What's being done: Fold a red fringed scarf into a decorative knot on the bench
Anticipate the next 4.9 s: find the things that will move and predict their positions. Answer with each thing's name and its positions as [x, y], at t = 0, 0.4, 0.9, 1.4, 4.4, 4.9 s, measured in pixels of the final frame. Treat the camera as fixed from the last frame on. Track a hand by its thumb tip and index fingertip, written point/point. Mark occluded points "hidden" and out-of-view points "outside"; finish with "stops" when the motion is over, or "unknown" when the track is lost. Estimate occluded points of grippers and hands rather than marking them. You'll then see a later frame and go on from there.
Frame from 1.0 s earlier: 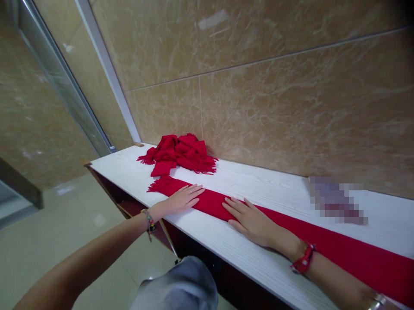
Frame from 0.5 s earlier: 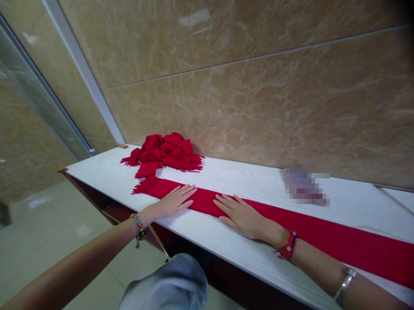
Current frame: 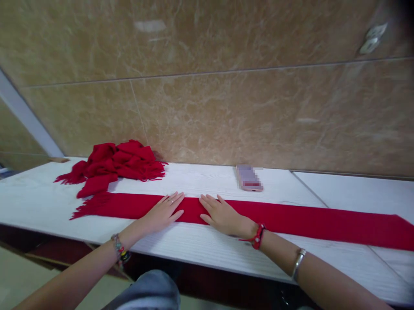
long red fringed scarf: [249, 213] [249, 213] [249, 213] [228, 210] [232, 198] [228, 196]
left hand: [184, 212]/[186, 197] [181, 211]/[184, 195] [182, 205]/[186, 194] [214, 200]/[215, 192] unknown
right hand: [201, 217]/[198, 200] [307, 221]/[291, 210] [380, 209]/[376, 203] [394, 195]/[396, 200] [260, 194]/[254, 185] [315, 200]/[307, 190]

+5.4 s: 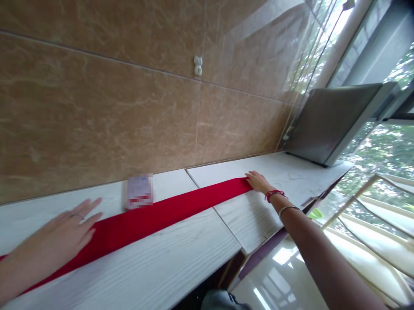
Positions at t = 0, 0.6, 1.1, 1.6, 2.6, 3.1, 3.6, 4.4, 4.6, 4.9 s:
long red fringed scarf: [133, 225] [163, 226] [159, 204] [150, 209] [148, 213] [148, 215] [146, 216] stops
right hand: [246, 179]/[243, 175] [258, 178]/[249, 177] [268, 178]/[261, 182] [249, 174]/[243, 174] [250, 171]/[247, 171] [251, 171]/[250, 172] [245, 171]/[245, 170] [249, 185]/[242, 180] [261, 181]/[254, 179] [250, 179]/[245, 173]

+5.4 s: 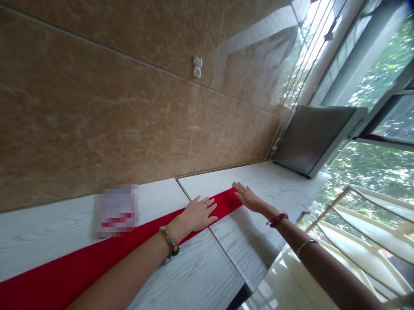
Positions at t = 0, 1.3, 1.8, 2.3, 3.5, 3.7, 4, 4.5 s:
long red fringed scarf: [120, 245] [106, 261] [100, 266] [92, 275] [67, 300] stops
left hand: [218, 218]/[218, 207] outside outside outside outside outside outside/[65, 288] outside/[61, 278]
right hand: [235, 195]/[232, 187] [137, 278]/[127, 272] [152, 262]/[144, 259] [149, 269]/[150, 270] outside/[99, 282] [97, 301]/[97, 261] [99, 298]/[101, 262] [185, 240]/[177, 233]

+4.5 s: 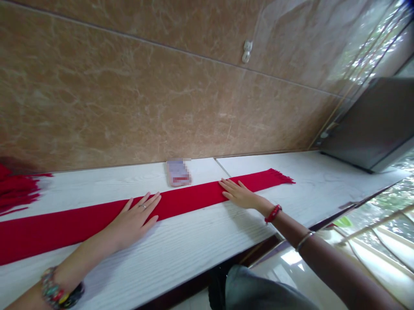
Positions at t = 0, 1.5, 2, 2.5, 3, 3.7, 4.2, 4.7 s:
long red fringed scarf: [171, 203] [171, 203] [171, 203] [151, 216] [148, 216] stops
left hand: [156, 217]/[161, 198] [21, 257]/[34, 232] outside outside outside outside outside outside
right hand: [227, 197]/[219, 192] [154, 230]/[146, 212] [108, 241]/[104, 228] [36, 258]/[32, 260] [34, 262]/[42, 261] [44, 251]/[45, 258] [45, 247]/[47, 254] [40, 248]/[39, 257]

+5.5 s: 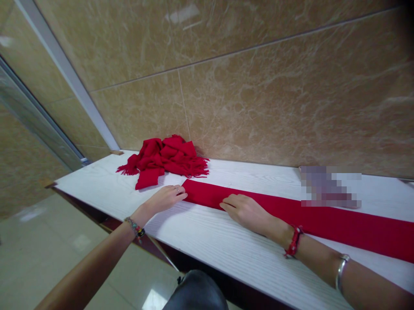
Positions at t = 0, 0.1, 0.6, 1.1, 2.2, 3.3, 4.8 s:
long red fringed scarf: [317, 220] [317, 221] [320, 221] [338, 226] [359, 227] [357, 226] [336, 214]
left hand: [180, 196]/[185, 197] [179, 195]/[183, 197] [175, 198]/[183, 199] [210, 204]/[215, 193] [248, 208]/[250, 210] [246, 206]/[256, 208] [286, 232]/[279, 213]
right hand: [227, 209]/[222, 209] [227, 208]/[221, 206] [227, 212]/[223, 212] [238, 225]/[225, 209] [287, 219]/[284, 222] [310, 225]/[302, 226] [355, 262]/[328, 228]

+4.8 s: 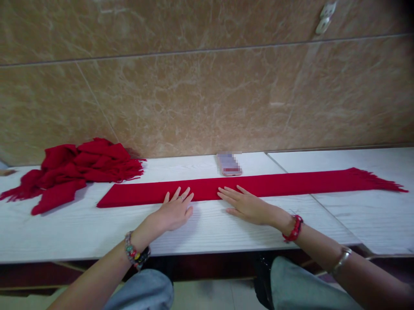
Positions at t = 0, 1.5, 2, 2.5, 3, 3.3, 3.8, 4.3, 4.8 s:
left hand: [193, 208]/[193, 195] [260, 193]/[251, 185] [288, 190]/[289, 181] [287, 189]/[289, 180] [281, 192]/[277, 181] [223, 198]/[223, 184] [172, 195]/[173, 184] [157, 195]/[154, 185] [126, 194]/[120, 189]
right hand: [226, 211]/[217, 195] [313, 190]/[307, 178] [329, 182]/[317, 173] [316, 178]/[304, 168] [308, 172]/[299, 162] [256, 193]/[247, 180] [205, 192]/[202, 178] [197, 196]/[194, 184] [169, 200]/[167, 188]

